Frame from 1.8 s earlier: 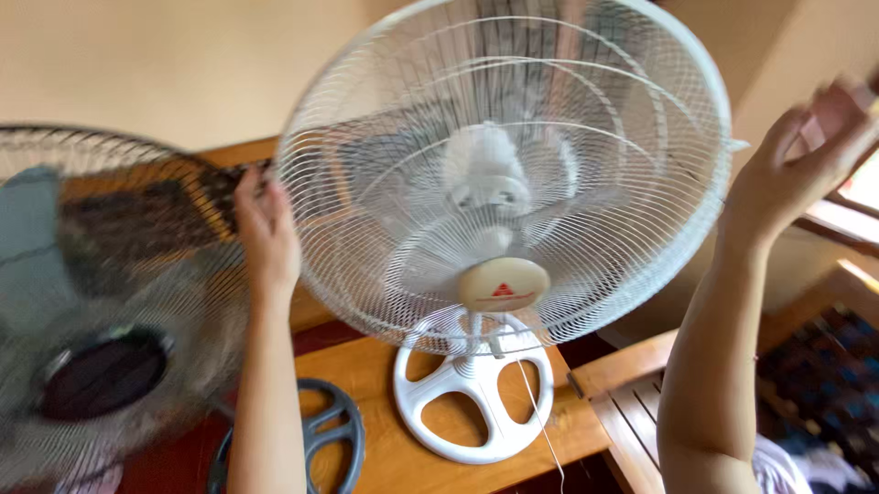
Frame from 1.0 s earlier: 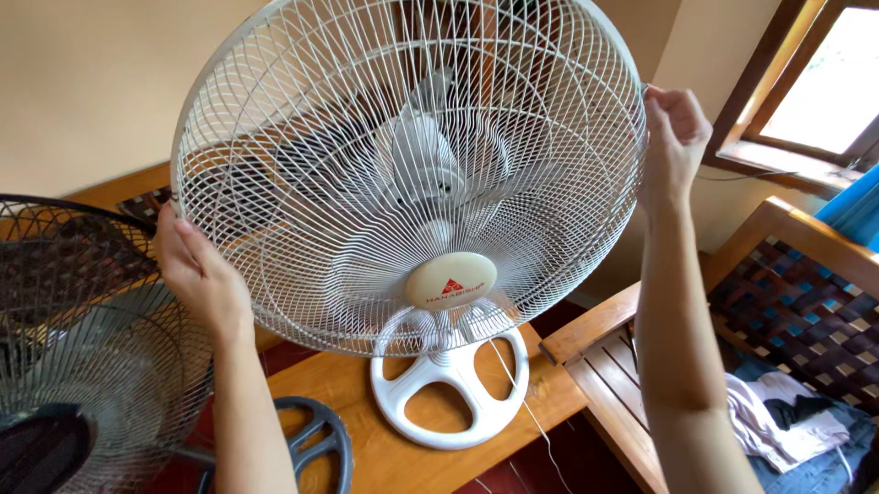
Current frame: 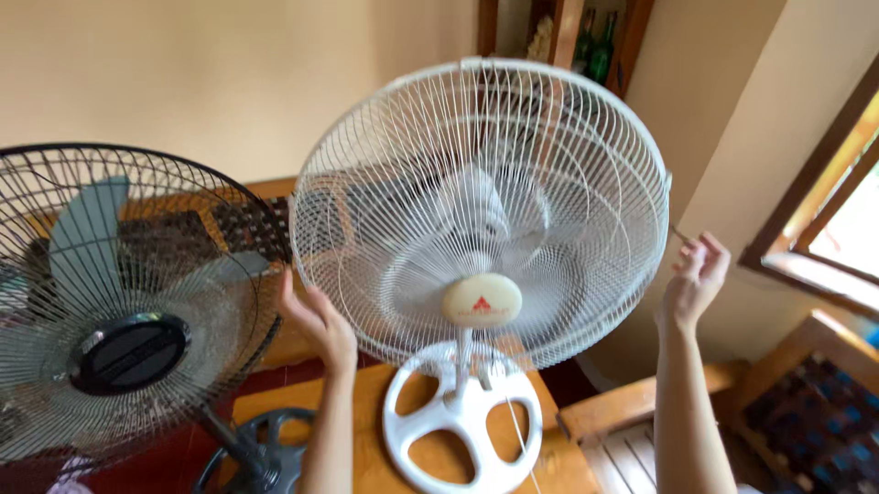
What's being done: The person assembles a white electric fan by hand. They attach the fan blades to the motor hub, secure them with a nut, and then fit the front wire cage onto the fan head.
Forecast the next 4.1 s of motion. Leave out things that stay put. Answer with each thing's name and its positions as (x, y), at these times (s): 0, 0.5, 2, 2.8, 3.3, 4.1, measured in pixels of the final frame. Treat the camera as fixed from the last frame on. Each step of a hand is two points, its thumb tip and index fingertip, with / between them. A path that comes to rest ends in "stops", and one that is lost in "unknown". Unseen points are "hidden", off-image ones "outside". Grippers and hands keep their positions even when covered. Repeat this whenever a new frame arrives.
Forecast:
white electric fan with wire cage: (475, 247) (496, 259) (484, 261) stops
left hand: (313, 289)/(289, 273) (369, 350)/(392, 339) (376, 356)/(389, 343) (384, 356)/(390, 339) (391, 358)/(392, 339) (412, 359)/(391, 344)
right hand: (696, 248)/(699, 237) (629, 339)/(614, 328) (618, 317)/(615, 315) (617, 324)/(611, 318) (622, 323)/(624, 320) (629, 312)/(624, 308)

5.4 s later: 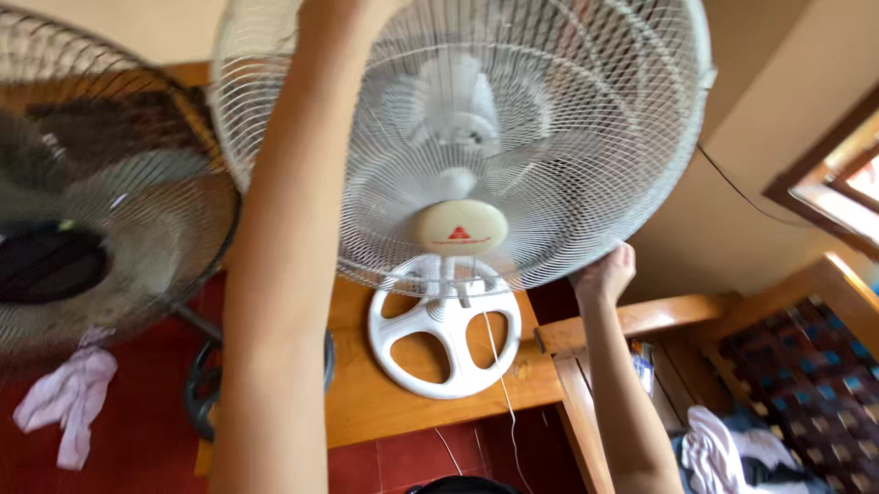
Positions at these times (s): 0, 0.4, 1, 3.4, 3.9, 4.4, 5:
white electric fan with wire cage: (456, 167) (471, 164) (478, 169) (501, 192) (500, 193) (458, 179) (434, 194)
right hand: (615, 247)/(610, 243) (520, 288)/(517, 277) (472, 274)/(462, 269) (481, 277)/(479, 271) (482, 279)/(477, 273) (473, 276)/(467, 270) (571, 442)/(575, 433)

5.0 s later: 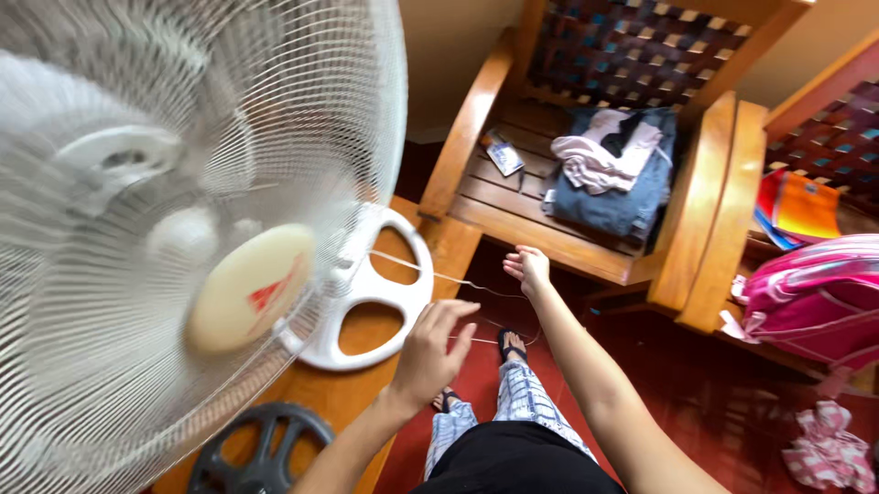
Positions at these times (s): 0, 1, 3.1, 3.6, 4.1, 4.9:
white electric fan with wire cage: (185, 233) (185, 233) (178, 210) (194, 200) (200, 190) (193, 198)
small black-handled screwdriver: (522, 180) (506, 173) (417, 174) (367, 271) (347, 245) (368, 273)
left hand: (472, 324)/(474, 303) (469, 274)/(467, 272) (56, 224)/outside (219, 407)/(170, 434) (266, 353)/(237, 342) (263, 354)/(241, 348)
right hand: (521, 249)/(517, 241) (504, 184)/(516, 181) (420, 177)/(417, 177) (363, 269)/(359, 271) stops

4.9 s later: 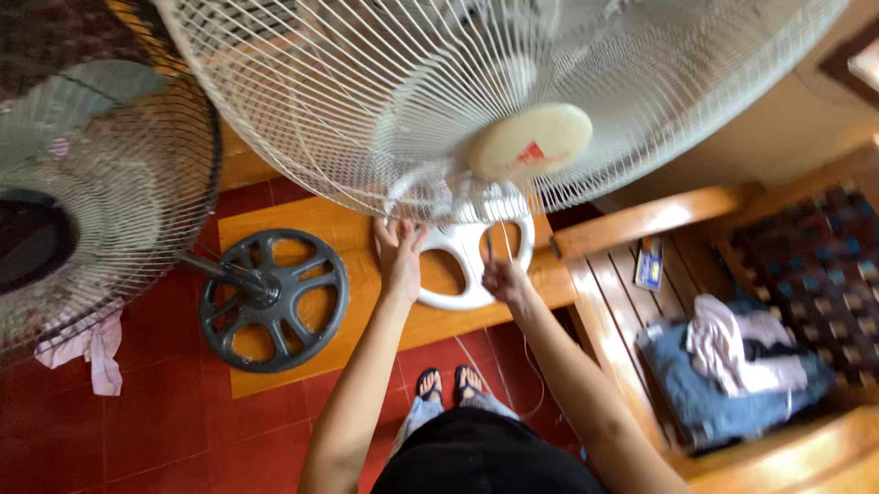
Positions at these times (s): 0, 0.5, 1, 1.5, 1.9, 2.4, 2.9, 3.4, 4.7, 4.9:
white electric fan with wire cage: (505, 82) (512, 80) (517, 81) (475, 100) (480, 104) (478, 97) (484, 96) (491, 94) (495, 57) (504, 53)
small black-handled screwdriver: (490, 251) (467, 270) (347, 243) (318, 273) (296, 296) (316, 249) (338, 199) (334, 215) outside outside
left hand: (404, 222)/(385, 202) (342, 222)/(343, 203) (315, 177)/(312, 164) (282, 170)/(281, 158) (276, 164)/(275, 161) (270, 166)/(269, 164) (273, 166)/(274, 163) (283, 170)/(282, 169) (263, 170)/(263, 156) (265, 166)/(265, 159)
right hand: (489, 249)/(486, 245) (465, 275)/(458, 276) (358, 257)/(347, 266) (332, 251)/(334, 250) (335, 298)/(333, 296) (316, 273)/(317, 280) (327, 289)/(323, 283) (337, 274)/(339, 264) (235, 88)/(278, 111) (155, 47)/(143, 40)

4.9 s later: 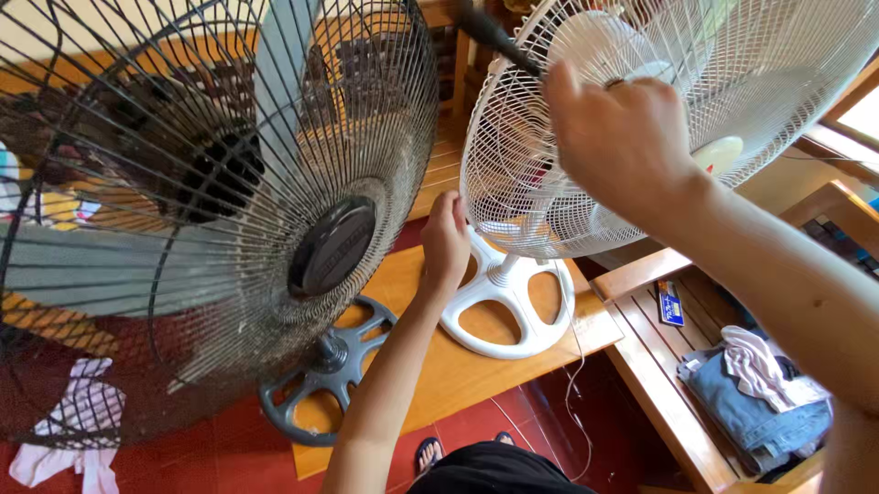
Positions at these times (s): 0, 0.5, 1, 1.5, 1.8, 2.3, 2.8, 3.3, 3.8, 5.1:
white electric fan with wire cage: (643, 110) (645, 104) (651, 115) (618, 137) (608, 114) (605, 126) (630, 133) (641, 135) stops
small black-handled screwdriver: (501, 44) (506, 61) (527, 108) (823, 86) outside outside outside (870, 161) (660, 330) (868, 470)
left hand: (461, 199)/(459, 194) (477, 212)/(475, 207) (478, 219)/(476, 214) (443, 208)/(437, 203) (505, 240)/(458, 231) (549, 234)/(499, 233) (563, 229)/(511, 228) (531, 276)/(495, 271) (621, 339)/(623, 350) (791, 480)/(771, 468)
right hand: (568, 99)/(570, 94) (579, 116)/(586, 130) (580, 147)/(580, 132) outside outside/(863, 119) outside unknown

